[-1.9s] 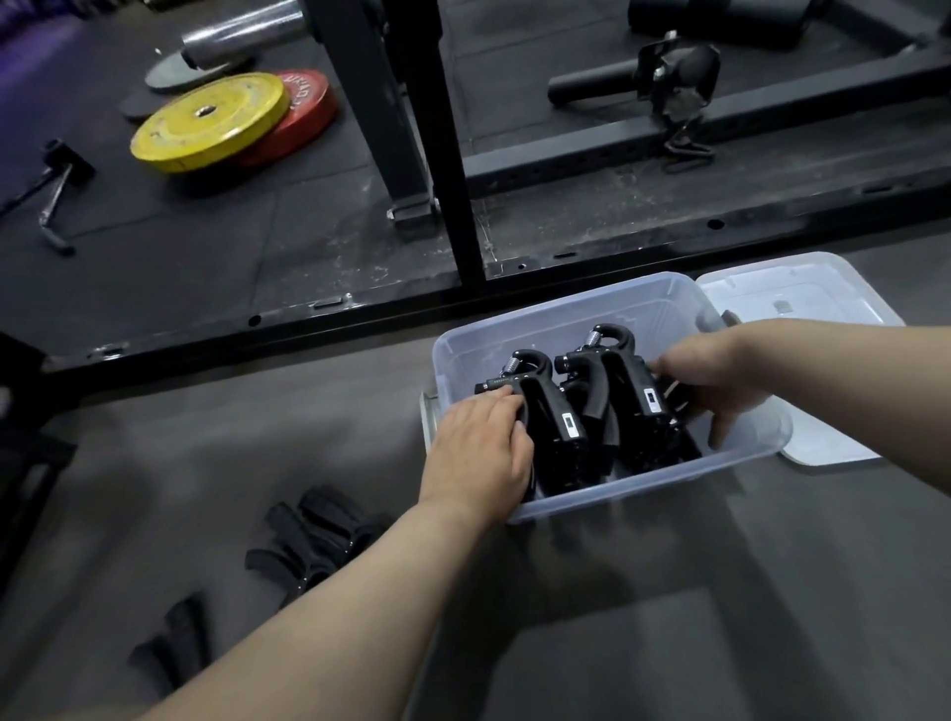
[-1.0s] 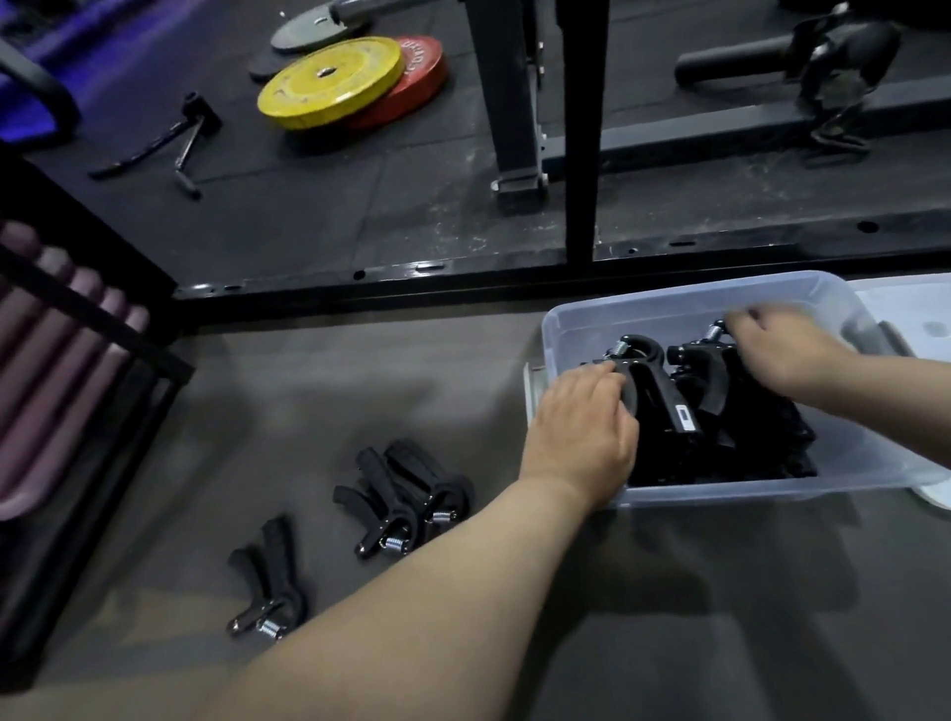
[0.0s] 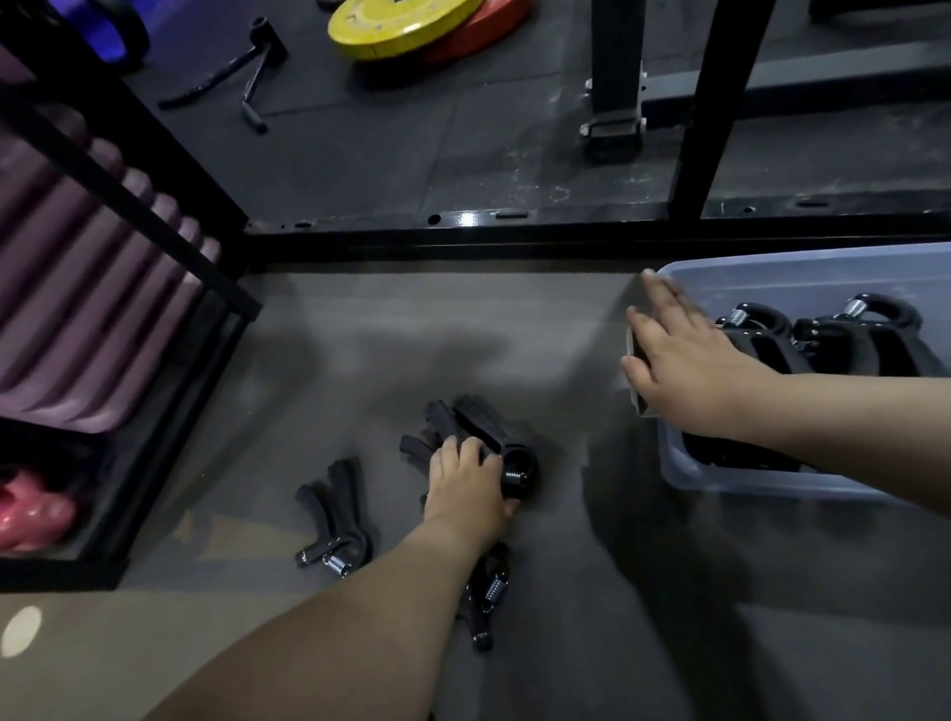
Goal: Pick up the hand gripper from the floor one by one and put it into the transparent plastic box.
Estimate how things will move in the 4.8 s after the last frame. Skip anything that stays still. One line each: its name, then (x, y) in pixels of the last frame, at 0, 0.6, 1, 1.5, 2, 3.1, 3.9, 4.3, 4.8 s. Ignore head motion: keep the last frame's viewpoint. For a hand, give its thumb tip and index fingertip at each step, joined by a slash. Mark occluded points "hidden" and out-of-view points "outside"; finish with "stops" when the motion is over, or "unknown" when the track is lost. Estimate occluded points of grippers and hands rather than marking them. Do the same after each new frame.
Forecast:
black hand gripper: (499, 450) (502, 445) (519, 437) (552, 411) (577, 384) (830, 285) (879, 301) (877, 324) (795, 352)
left hand: (516, 495)/(495, 459) (511, 486)/(518, 465) (543, 463)/(539, 442) (513, 367)/(530, 384) (558, 303)/(570, 328) (679, 358)/(684, 325) (684, 365)/(684, 322) stops
right hand: (622, 353)/(631, 303) (623, 354)/(631, 309) (623, 353)/(632, 306) (624, 352)/(633, 304) (634, 367)/(636, 313) (805, 293)/(809, 286) (846, 310)/(790, 321) (823, 325)/(799, 331) (769, 352)/(797, 325)

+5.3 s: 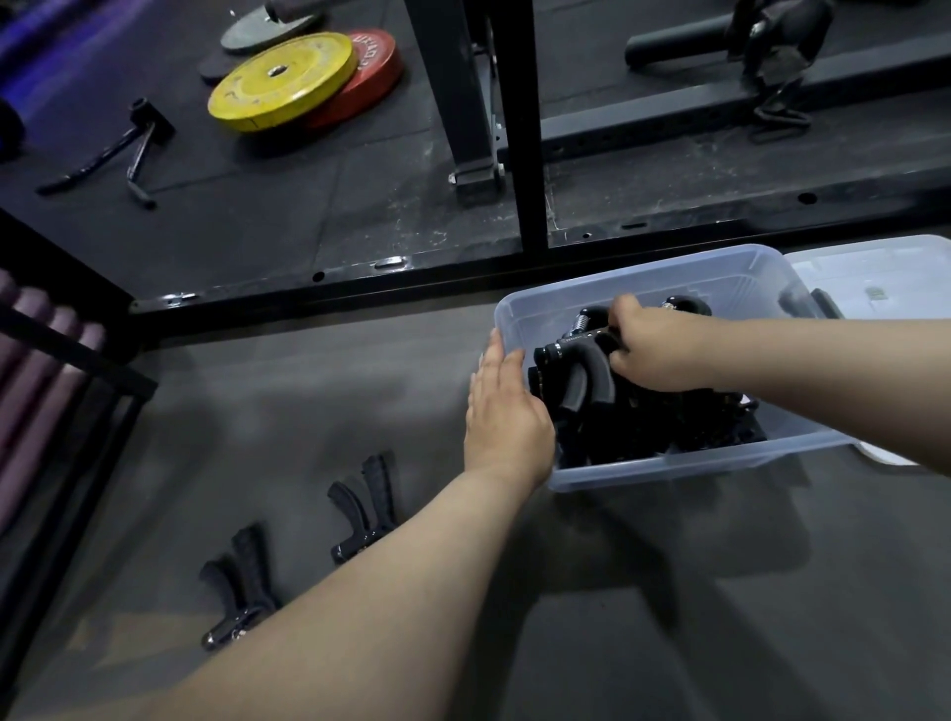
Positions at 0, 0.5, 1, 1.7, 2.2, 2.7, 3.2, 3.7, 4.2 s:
black hand gripper: (364, 511) (364, 511) (364, 511) (364, 511) (364, 511) (364, 511) (364, 511) (374, 517) (396, 531)
left hand: (521, 390)/(519, 347) (521, 390)/(519, 347) (521, 389)/(520, 348) (525, 389)/(521, 347) (524, 389)/(520, 347) (522, 396)/(516, 348) (398, 515)/(387, 486) (371, 568)/(368, 518) (390, 563)/(390, 533)
right hand: (613, 349)/(627, 327) (609, 345)/(617, 328) (611, 345)/(620, 333) (562, 392)/(592, 324) (567, 416)/(596, 322) (544, 360)/(570, 314) (477, 373)/(489, 312) (466, 385)/(483, 329) (467, 385)/(484, 329)

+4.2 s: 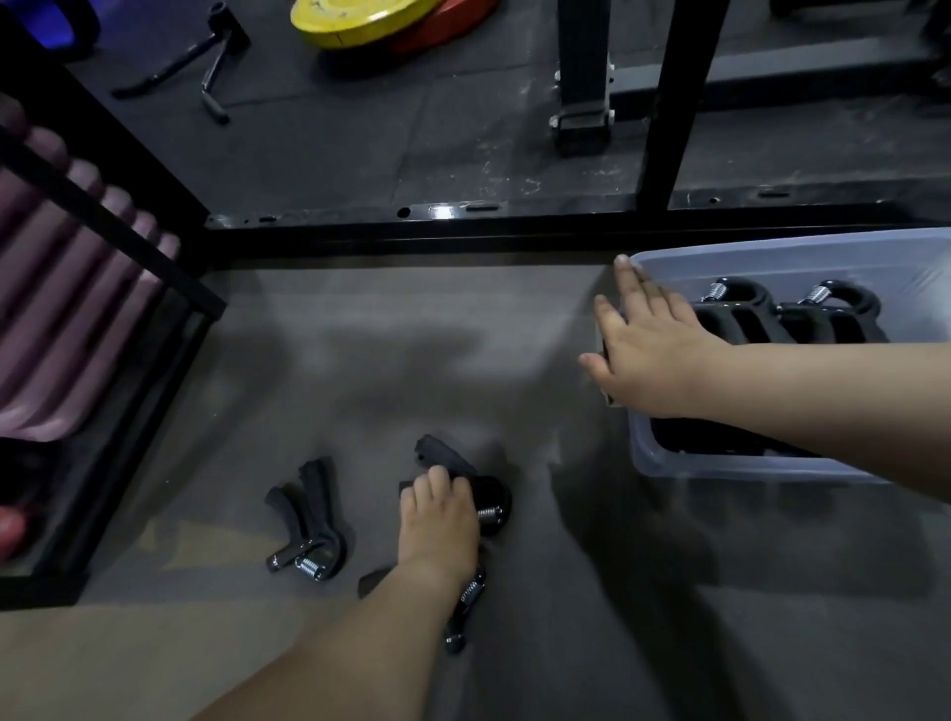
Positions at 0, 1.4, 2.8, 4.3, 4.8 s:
black hand gripper: (465, 488) (773, 260) (853, 334) (844, 332) (841, 329)
left hand: (461, 519)/(462, 488) (809, 170)/(848, 228) (697, 348)/(668, 329) (702, 350)/(675, 336) (701, 351)/(675, 336)
right hand: (581, 348)/(603, 288) (802, 307)/(805, 289) (910, 348)/(950, 379) (877, 336)/(918, 368) (885, 325)/(915, 363)

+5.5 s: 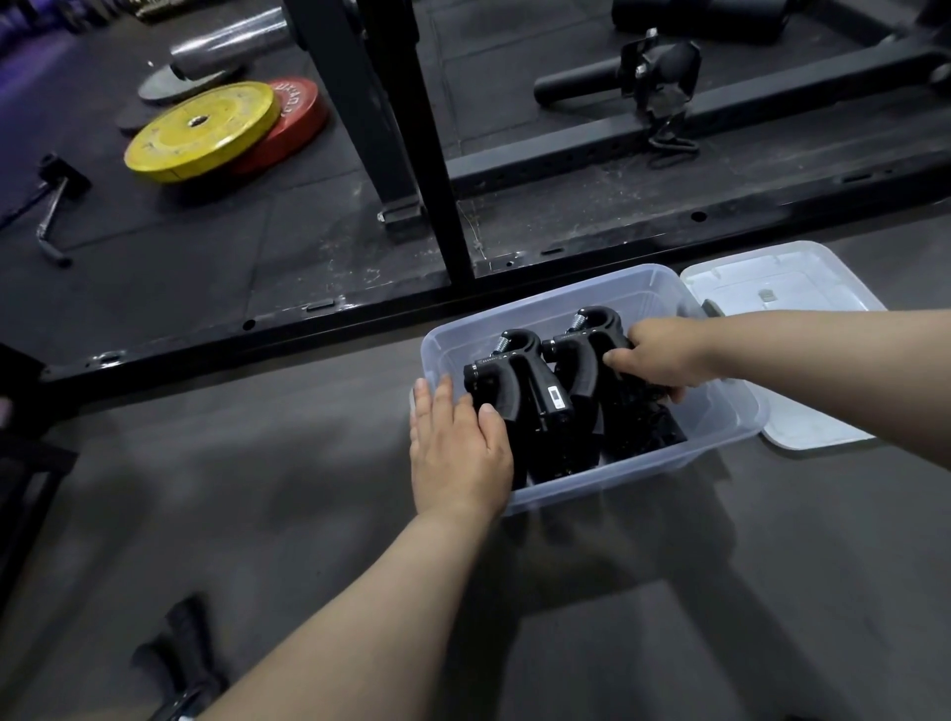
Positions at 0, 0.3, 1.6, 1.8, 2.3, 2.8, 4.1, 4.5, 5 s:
black hand gripper: (594, 355) (593, 355) (584, 350) (580, 351) (574, 356) (568, 356) (597, 354) stops
black hand gripper: hidden hidden hidden hidden hidden hidden (335, 707) (345, 714) (361, 536)
left hand: (481, 405)/(475, 394) (481, 403)/(474, 394) (482, 406)/(471, 395) (481, 407)/(472, 395) (480, 407)/(472, 396) (478, 408)/(471, 394) (316, 703)/(315, 649) (321, 704)/(311, 689) (355, 538)/(369, 536)
right hand: (606, 353)/(641, 372) (594, 338)/(619, 320) (574, 345)/(584, 322) (572, 343)/(585, 326) (553, 360)/(556, 350) (549, 358)/(553, 354) (399, 440)/(403, 378) stops

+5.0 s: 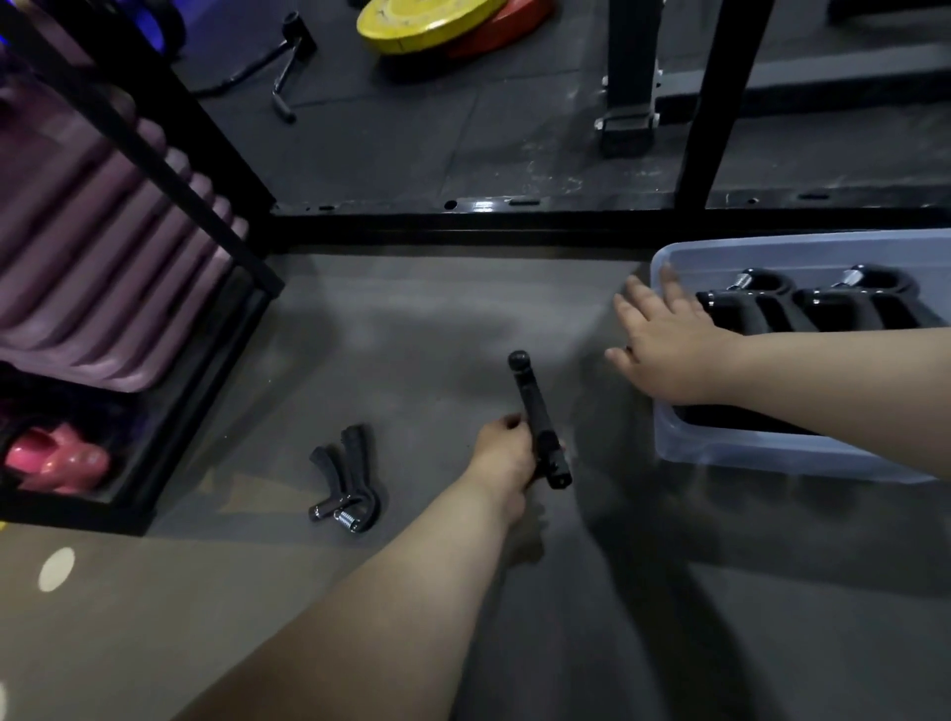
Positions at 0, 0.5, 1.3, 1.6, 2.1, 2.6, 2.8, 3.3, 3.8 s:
black hand gripper: (538, 424) (578, 314) (944, 205) outside outside outside outside (945, 373) (931, 388)
left hand: (533, 423)/(545, 426) (574, 312)/(576, 331) (768, 311)/(765, 324) (752, 346)/(738, 316) (753, 349)/(725, 324) (749, 349)/(726, 333) (748, 350)/(727, 334) stops
right hand: (605, 346)/(618, 290) (619, 340)/(607, 360) (942, 226)/(925, 251) outside outside outside outside outside/(938, 406) (927, 417)/(916, 389)

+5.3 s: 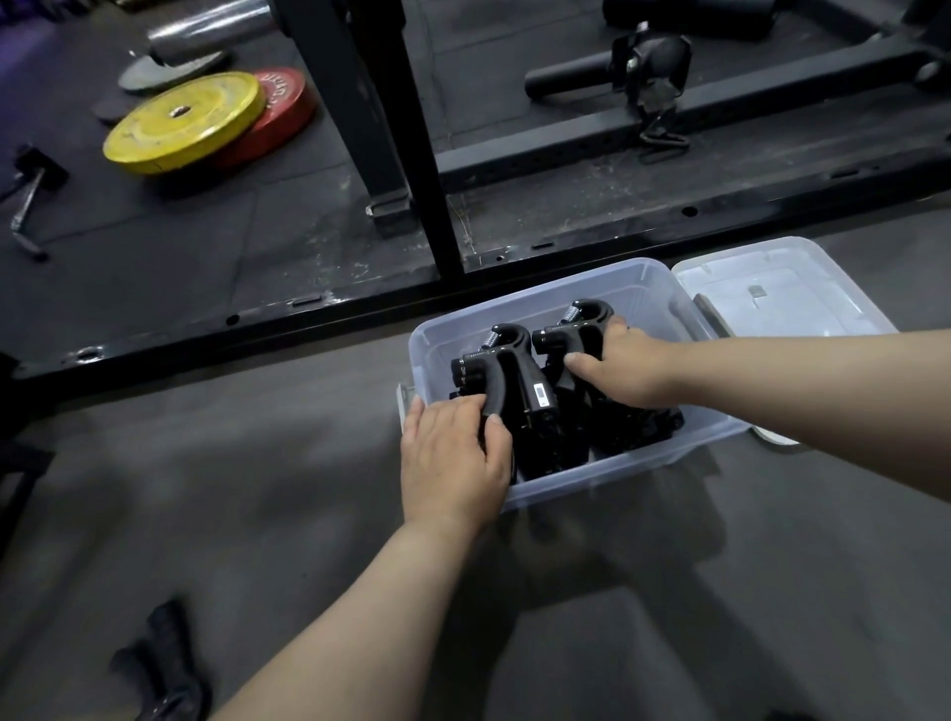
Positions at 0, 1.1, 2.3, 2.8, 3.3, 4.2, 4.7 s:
black hand gripper: (163, 669) (163, 669) (163, 669) (114, 683) (165, 693) (230, 470) (323, 440)
left hand: (491, 415)/(489, 403) (487, 414)/(483, 398) (427, 468)/(406, 419) (175, 684)/(138, 698) (248, 683)/(205, 687) (253, 439)/(267, 443) (327, 388)/(363, 388)
right hand: (568, 351)/(617, 314) (554, 358)/(575, 309) (417, 402)/(433, 359) (402, 409)/(435, 350) (395, 414)/(403, 357) (402, 481)/(394, 434) (402, 508)/(386, 386)

